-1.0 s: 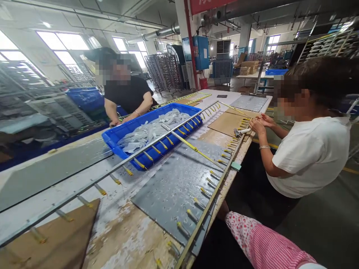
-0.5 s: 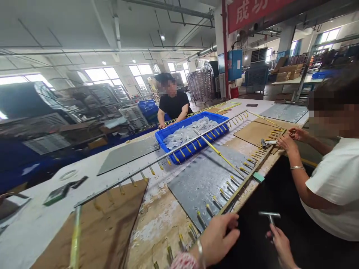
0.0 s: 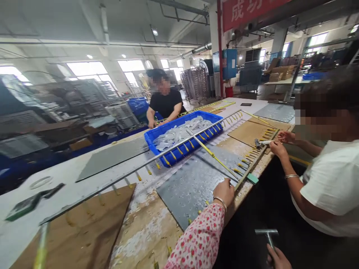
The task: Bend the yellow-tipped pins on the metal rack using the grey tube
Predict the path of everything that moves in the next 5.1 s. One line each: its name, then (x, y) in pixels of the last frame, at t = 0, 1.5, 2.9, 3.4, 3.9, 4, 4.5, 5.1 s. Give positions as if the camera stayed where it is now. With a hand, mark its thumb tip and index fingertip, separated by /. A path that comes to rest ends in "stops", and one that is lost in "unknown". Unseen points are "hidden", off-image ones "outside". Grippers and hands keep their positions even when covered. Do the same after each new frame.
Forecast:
grey T-shaped tube tool: (269, 237) (252, 178) (249, 180) (257, 180) (247, 183) (253, 180) (247, 182) (250, 182)
left hand: (231, 186)/(230, 181) (235, 181)/(237, 181) (237, 182)/(238, 182) (235, 182)/(238, 182) (235, 182)/(238, 182) (235, 182)/(238, 182) (235, 182)/(238, 182) (227, 175)/(229, 176)
right hand: (265, 241)/(268, 249) (257, 189)/(254, 178) (255, 191)/(251, 180) (256, 189)/(254, 178) (253, 190)/(250, 180) (255, 190)/(252, 179) (254, 189)/(250, 179) (252, 190)/(252, 181)

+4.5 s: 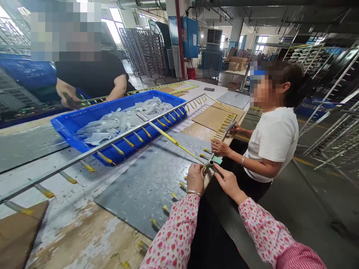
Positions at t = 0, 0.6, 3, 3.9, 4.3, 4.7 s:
grey T-shaped tube tool: (213, 167) (215, 166) hidden hidden (195, 156) (195, 157)
left hand: (202, 168)/(204, 168) (193, 164)/(196, 164) unknown

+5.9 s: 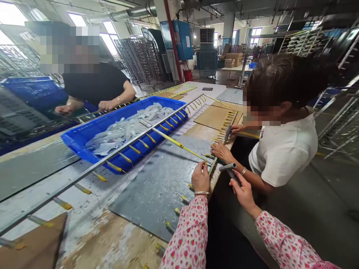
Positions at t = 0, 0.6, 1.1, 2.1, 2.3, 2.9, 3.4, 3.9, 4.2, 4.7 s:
grey T-shaped tube tool: (231, 171) (227, 168) (224, 167) (222, 169) (222, 169) (223, 170) (222, 170) (226, 165) (222, 166) (220, 165)
left hand: (205, 165)/(206, 163) (206, 170)/(208, 168) (206, 173)/(208, 172) (209, 173)/(212, 171) (210, 173)/(212, 172) (210, 172)/(210, 170) (208, 171)/(209, 170) (208, 170)/(209, 169) stops
right hand: (232, 179)/(231, 171) (229, 175)/(228, 166) (227, 175)/(224, 165) (225, 178)/(223, 170) (225, 178)/(223, 170) (225, 179)/(224, 170) (225, 178)/(224, 168) (228, 173)/(226, 164) (225, 175)/(223, 165) (224, 174)/(221, 165)

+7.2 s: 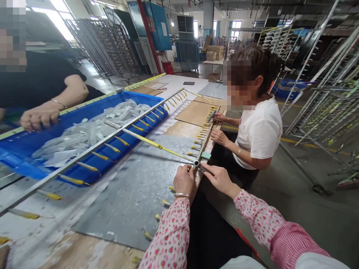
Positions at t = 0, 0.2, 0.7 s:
grey T-shaped tube tool: (199, 167) (204, 162) (203, 159)

